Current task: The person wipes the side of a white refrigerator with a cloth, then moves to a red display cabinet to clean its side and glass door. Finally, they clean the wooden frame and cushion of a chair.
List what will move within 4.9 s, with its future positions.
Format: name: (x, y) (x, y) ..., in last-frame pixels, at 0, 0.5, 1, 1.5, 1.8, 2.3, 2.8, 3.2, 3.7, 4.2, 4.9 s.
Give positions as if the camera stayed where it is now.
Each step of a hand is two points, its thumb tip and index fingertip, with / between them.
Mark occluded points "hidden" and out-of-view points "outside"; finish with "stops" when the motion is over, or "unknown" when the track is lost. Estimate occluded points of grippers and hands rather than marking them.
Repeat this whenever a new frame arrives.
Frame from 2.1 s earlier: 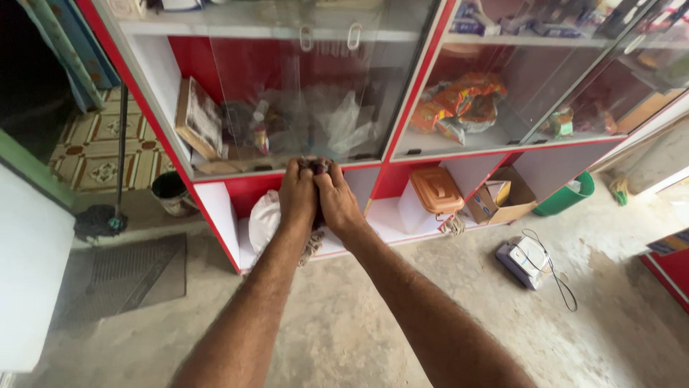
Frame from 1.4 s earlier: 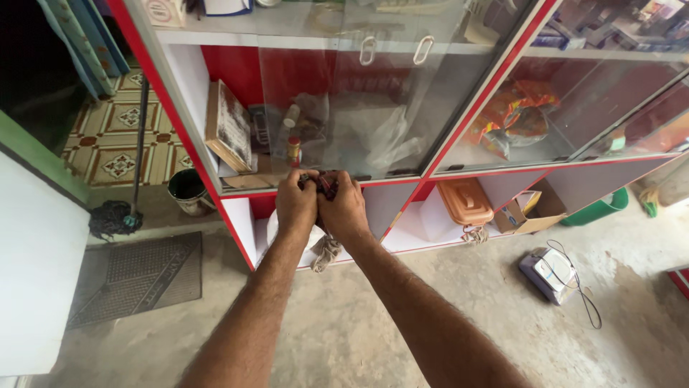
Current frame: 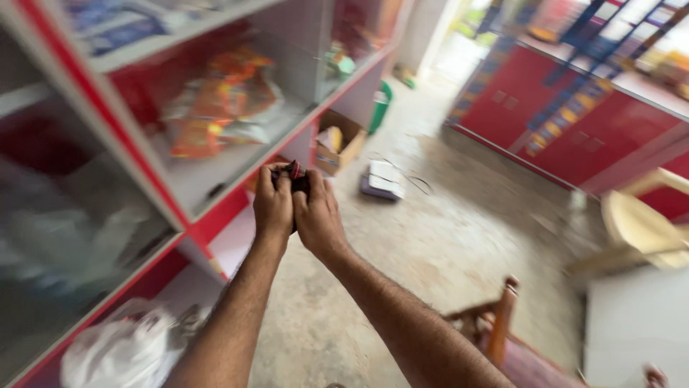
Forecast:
pink plaid cleaning cloth: (293, 176) (499, 217) (628, 333) outside (660, 374) outside outside outside outside outside hidden
left hand: (286, 170)/(287, 167) (498, 216)/(492, 206) (624, 334)/(611, 319) (643, 385)/(633, 373) (658, 369)/(638, 356) outside outside outside outside outside outside
right hand: (299, 189)/(304, 176) (503, 230)/(514, 213) (630, 350)/(642, 344) outside outside/(674, 377) outside outside outside outside outside outside

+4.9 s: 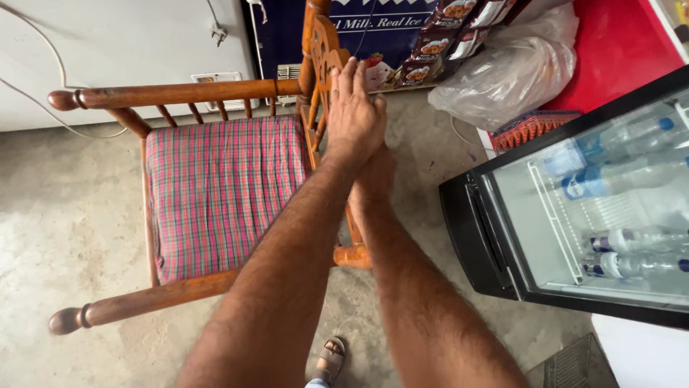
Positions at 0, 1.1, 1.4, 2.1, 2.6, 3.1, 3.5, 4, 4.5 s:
pink plaid cleaning cloth: hidden (384, 133) (393, 141) (413, 156) (369, 59) (369, 56) (353, 68) hidden hidden
left hand: (377, 99)/(359, 59) (369, 112)/(338, 77) (344, 110)/(348, 104) (355, 135)/(360, 127) (334, 67)/(313, 46) (332, 64)/(320, 49) (316, 58)/(303, 46) (265, 111)/(269, 91) (253, 107)/(248, 100)
right hand: (355, 158)/(354, 133) (364, 167)/(375, 140) (358, 165)/(357, 117) (355, 173)/(353, 151) (317, 55)/(302, 20) (342, 73)/(327, 41) (320, 65)/(313, 37) (279, 79)/(274, 60) (264, 79)/(267, 65)

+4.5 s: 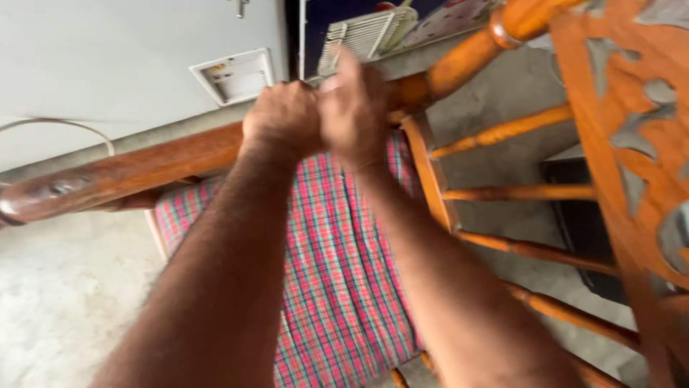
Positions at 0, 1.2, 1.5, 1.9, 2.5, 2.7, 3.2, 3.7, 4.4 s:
pink plaid cleaning cloth: hidden hidden (295, 78) (226, 97) (358, 58) (310, 78) (173, 135) (78, 161) outside
left hand: (320, 131)/(305, 116) (227, 78)/(205, 69) (242, 83)/(201, 77) (200, 69)/(195, 74) (164, 133)/(126, 138) (116, 99)/(104, 109) (94, 90)/(74, 83) (76, 105)/(53, 88) outside
right hand: (342, 81)/(348, 48) (228, 109)/(247, 103) (292, 82)/(304, 77) (229, 104)/(240, 96) (348, 63)/(363, 62) (185, 151)/(185, 104) (167, 170)/(171, 108) (96, 196)/(109, 159) outside

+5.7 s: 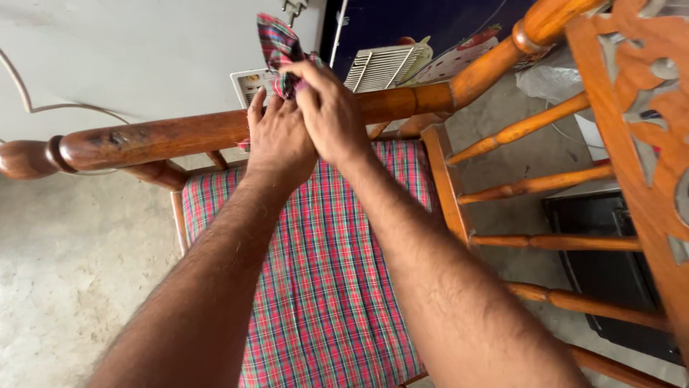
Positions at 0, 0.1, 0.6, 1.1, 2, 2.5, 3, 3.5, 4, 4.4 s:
pink plaid cleaning cloth: (282, 56) (310, 65) (421, 60) (422, 70) (440, 81) (494, 74) (492, 95) (497, 97) (498, 136) (476, 151)
left hand: (313, 129)/(310, 101) (326, 133)/(329, 104) (394, 114)/(407, 83) (391, 110)/(399, 78) (386, 127)/(404, 94) (444, 78)/(457, 50) (459, 110)/(490, 57) (457, 106)/(493, 53) (471, 120)/(473, 99) (473, 163)/(470, 181)
right hand: (303, 84)/(290, 67) (323, 100)/(319, 75) (417, 105)/(417, 66) (411, 107)/(419, 90) (417, 118)/(423, 106) (519, 103)/(538, 100) (496, 103)/(500, 90) (474, 102)/(520, 93) (513, 151)/(531, 147) (475, 153)/(489, 154)

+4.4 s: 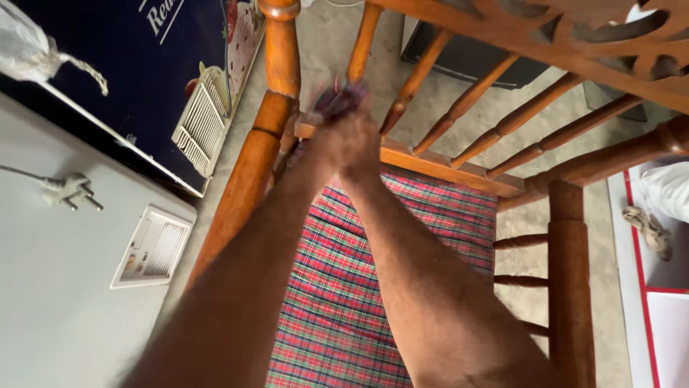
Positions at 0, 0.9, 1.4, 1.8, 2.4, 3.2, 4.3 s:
pink plaid cleaning cloth: (337, 103) (389, 114) (395, 100) (380, 110) (427, 140) (409, 133) (465, 131)
left hand: (344, 109)/(356, 119) (406, 103)/(378, 108) (442, 99)/(422, 87) (455, 116)/(387, 123) (488, 161)/(432, 155) (556, 200)/(487, 198) (572, 206)/(491, 198)
right hand: (338, 106)/(346, 94) (388, 127)/(389, 90) (428, 137)/(413, 121) (398, 140)/(386, 124) (449, 162)/(428, 140) (432, 136)/(423, 126) (485, 153)/(475, 144)

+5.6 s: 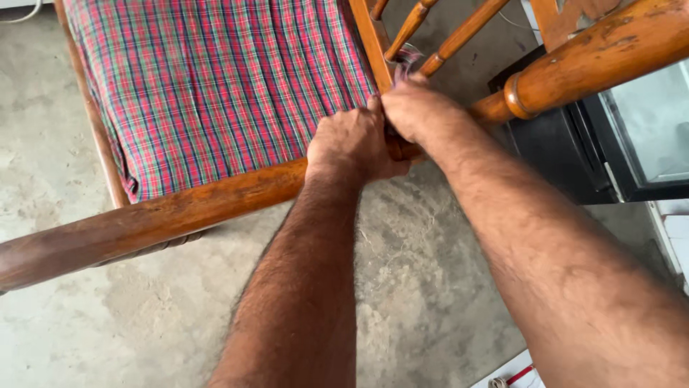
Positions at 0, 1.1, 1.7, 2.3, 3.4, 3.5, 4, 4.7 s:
pink plaid cleaning cloth: (407, 65) (344, 105) (375, 46) hidden (368, 41) (358, 63) (359, 98) (374, 95)
left hand: (412, 172)/(370, 99) (405, 169)/(375, 116) (403, 157)/(370, 142) (405, 161)/(366, 141) (408, 167)/(371, 149) (406, 163)/(373, 146) (404, 160)/(370, 142) (379, 154)/(375, 135)
right hand: (396, 118)/(394, 115) (391, 107)/(374, 100) (377, 71)/(380, 56) (388, 121)/(382, 111) (377, 84)/(378, 72) (371, 84)/(374, 72) (380, 96)/(377, 89) (401, 112)/(397, 88)

